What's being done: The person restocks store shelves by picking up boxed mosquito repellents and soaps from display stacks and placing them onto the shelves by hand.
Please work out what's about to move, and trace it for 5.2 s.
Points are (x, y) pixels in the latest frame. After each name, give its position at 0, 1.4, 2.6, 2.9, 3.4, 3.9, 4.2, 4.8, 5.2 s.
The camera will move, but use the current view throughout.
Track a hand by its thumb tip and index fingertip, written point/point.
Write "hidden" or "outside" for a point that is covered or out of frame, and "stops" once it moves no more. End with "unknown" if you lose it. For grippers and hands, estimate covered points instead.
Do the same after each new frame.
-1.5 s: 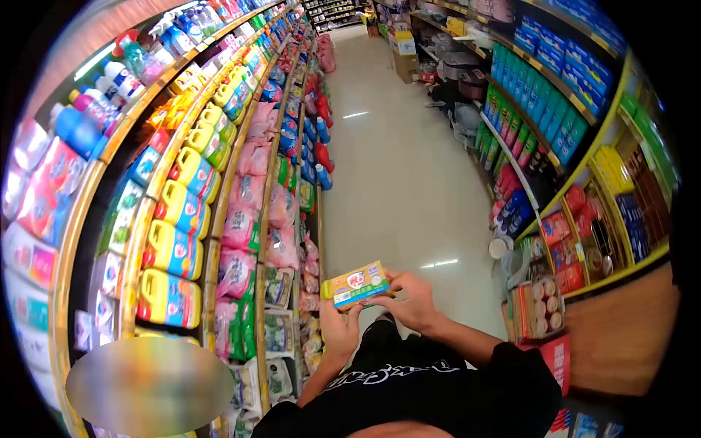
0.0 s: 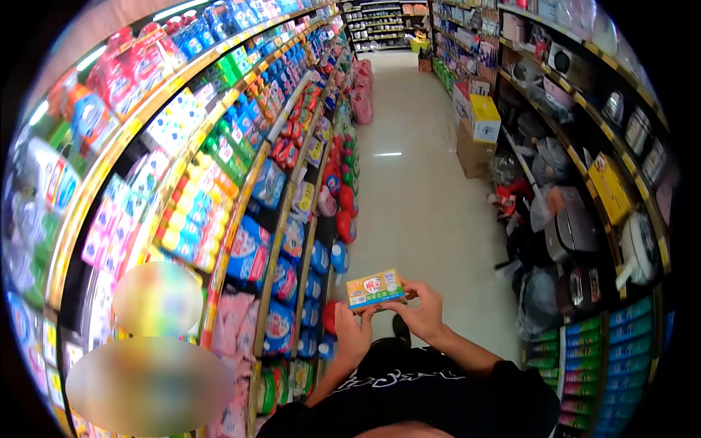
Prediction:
yellow and blue soap pack: (375, 290) (287, 65) (249, 62) (249, 62) hidden hidden hidden hidden hidden
left hand: (374, 308)/(359, 303) (291, 69)/(276, 67) (278, 72)/(271, 65) (332, 122)/(328, 121) (410, 174)/(416, 176) (441, 306)/(450, 320) (481, 394)/(491, 402) outside unknown
right hand: (386, 305)/(402, 288) (296, 66)/(295, 54) (262, 56)/(257, 47) (285, 64)/(275, 57) (344, 165)/(328, 169) (364, 322)/(337, 340) (403, 422)/outside outside unknown

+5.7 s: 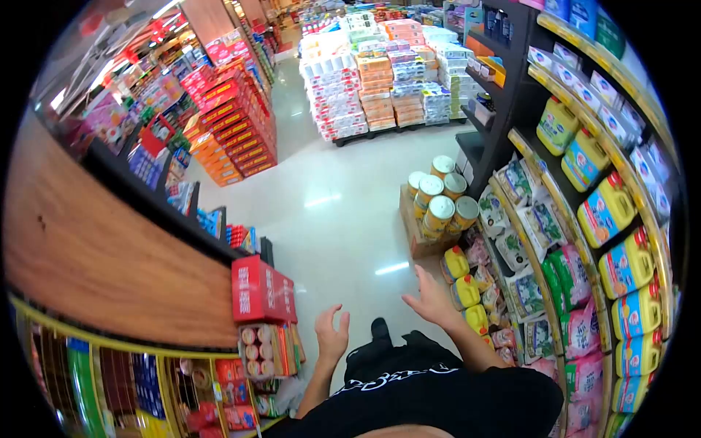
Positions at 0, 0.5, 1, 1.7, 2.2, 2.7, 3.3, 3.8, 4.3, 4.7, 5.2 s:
yellow and blue soap pack: hidden hidden (380, 54) (380, 54) (380, 54) (380, 53) (380, 79) (379, 113) (393, 183) (431, 288) (486, 420)
left hand: (347, 314)/(339, 307) (358, 155)/(354, 149) (331, 117)/(327, 118) (365, 63)/(363, 59) (374, 56)/(369, 57) (377, 54)/(376, 53) (374, 79)/(379, 80) (379, 106)/(381, 109) (398, 175)/(407, 183) (433, 274)/(444, 283) (484, 410)/(489, 410)
right hand: (405, 296)/(418, 264) (390, 174)/(403, 164) (367, 99)/(374, 90) (380, 66)/(388, 63) (383, 52)/(387, 52) (381, 53)/(386, 52) (375, 78)/(381, 78) (374, 112)/(375, 120) (388, 177)/(380, 193) (426, 281)/(416, 303) (487, 419)/(475, 437)

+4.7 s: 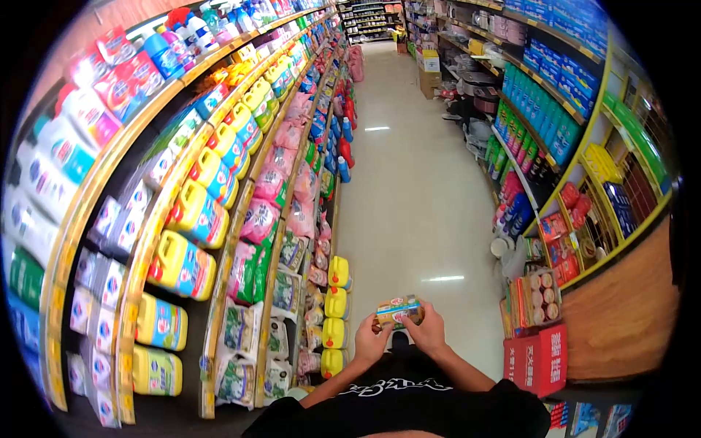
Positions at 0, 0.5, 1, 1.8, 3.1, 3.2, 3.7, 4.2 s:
yellow and blue soap pack: (399, 312) (371, 188) (386, 112) (361, 59) (323, 22) (319, 20) (313, 19) (308, 20)
left hand: (391, 325)/(382, 315) (371, 198)/(367, 197) (382, 118)/(379, 117) (361, 62)/(356, 61) (324, 25)/(321, 23) (320, 23)/(318, 21) (315, 20)/(314, 18) (311, 20)/(310, 20)
right hand: (402, 318)/(417, 301) (373, 187)/(383, 177) (387, 112)/(396, 109) (365, 61)/(367, 56) (327, 25)/(325, 20) (323, 23)/(321, 18) (315, 21)/(312, 16) (312, 21)/(308, 19)

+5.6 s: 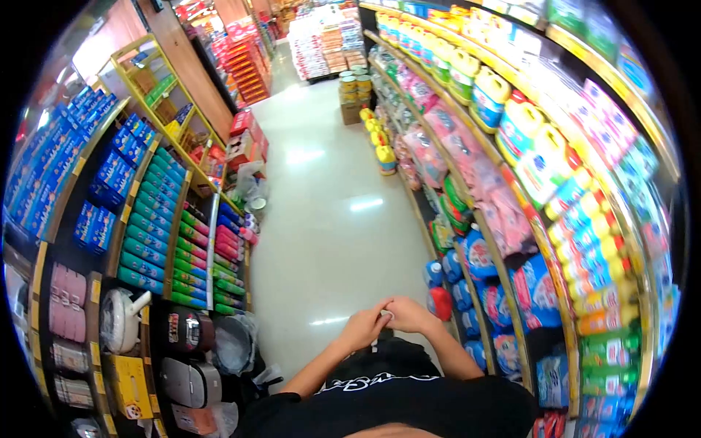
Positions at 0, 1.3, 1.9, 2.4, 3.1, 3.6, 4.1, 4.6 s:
left hand: (387, 315)/(391, 298) (302, 83)/(302, 82) (298, 59)/(298, 59) (306, 46)/(306, 46) (304, 36)/(305, 37) (317, 30)/(317, 31) (324, 26)/(323, 28) (326, 27)/(327, 27)
right hand: (381, 321)/(382, 311) (299, 90)/(301, 88) (297, 60)/(297, 60) (305, 47)/(306, 46) (303, 36)/(304, 35) (316, 30)/(317, 30) (325, 27)/(329, 27) (327, 28)/(329, 28)

